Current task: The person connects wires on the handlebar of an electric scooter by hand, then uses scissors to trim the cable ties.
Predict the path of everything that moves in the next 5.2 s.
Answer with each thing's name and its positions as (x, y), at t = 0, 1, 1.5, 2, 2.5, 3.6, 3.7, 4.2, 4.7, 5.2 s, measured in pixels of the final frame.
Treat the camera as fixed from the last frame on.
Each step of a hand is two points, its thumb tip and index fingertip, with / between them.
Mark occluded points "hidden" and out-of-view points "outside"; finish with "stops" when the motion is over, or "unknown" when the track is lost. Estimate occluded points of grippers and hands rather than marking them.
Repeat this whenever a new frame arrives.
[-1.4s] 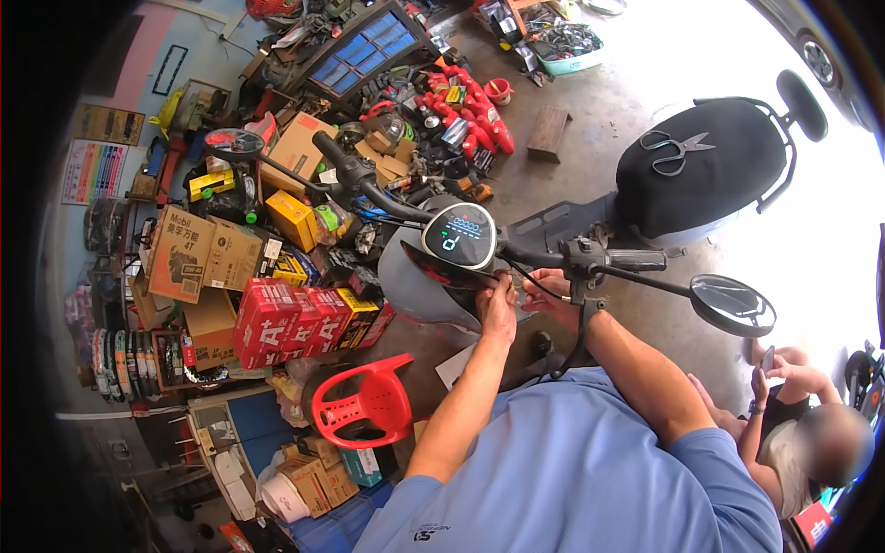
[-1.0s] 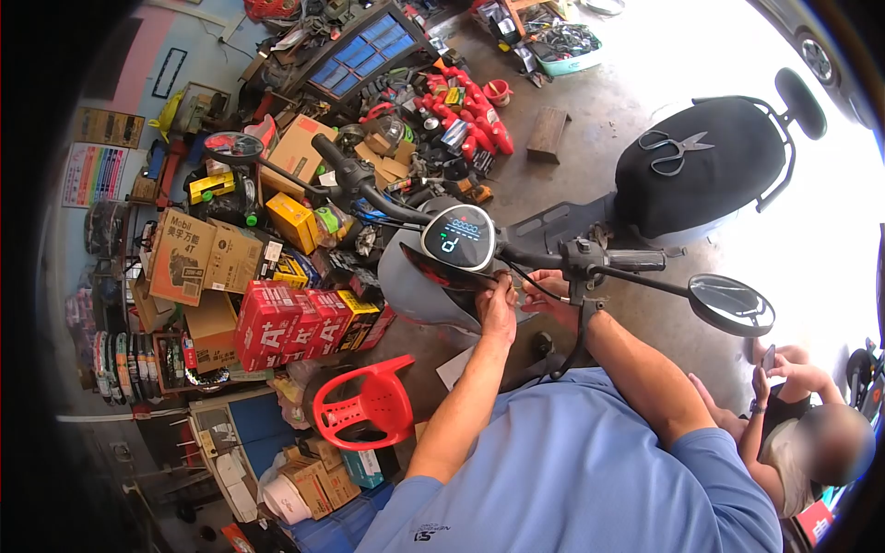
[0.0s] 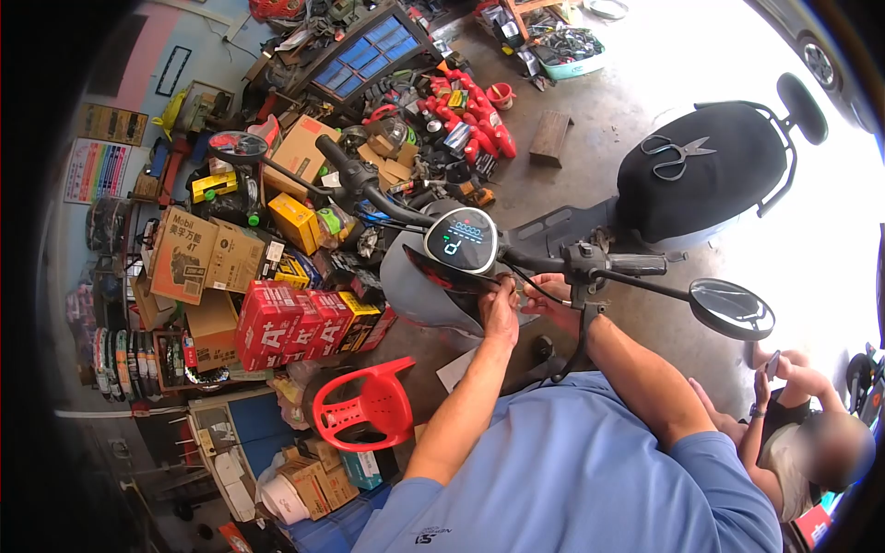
left hand: (509, 275)/(507, 282) (512, 279)/(511, 283) (517, 288)/(519, 289) (515, 289)/(519, 293) (515, 295)/(515, 296) (515, 281)/(512, 280) stops
right hand: (526, 288)/(527, 291) (532, 283)/(532, 285) (532, 285)/(532, 288) (536, 277)/(529, 275) (523, 273)/(516, 274) (521, 270)/(524, 269) stops

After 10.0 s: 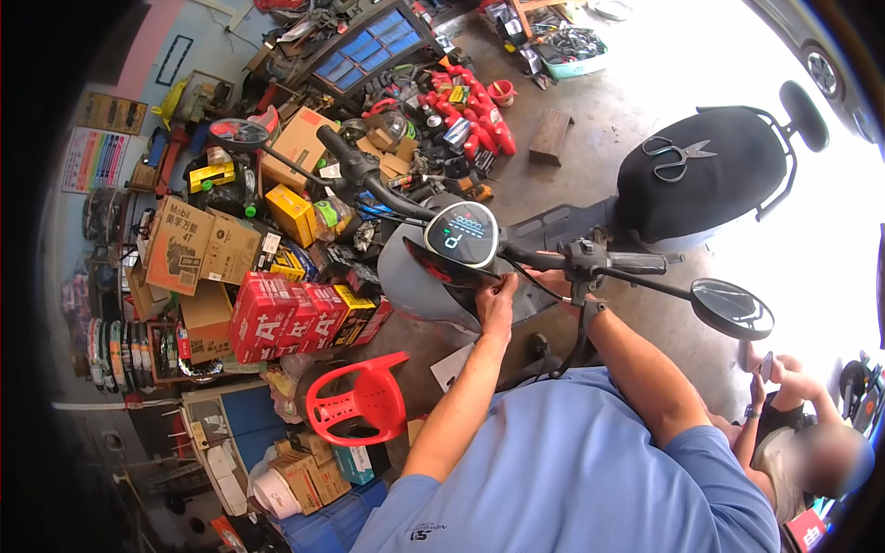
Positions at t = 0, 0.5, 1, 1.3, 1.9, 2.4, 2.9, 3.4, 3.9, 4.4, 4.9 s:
right hand: (525, 267)/(525, 270) (527, 269)/(527, 263) (525, 269)/(524, 267) (526, 273)/(523, 270) (522, 269)/(516, 274) (522, 272)/(516, 273) (523, 275)/(521, 272) (522, 278)/(526, 286) stops

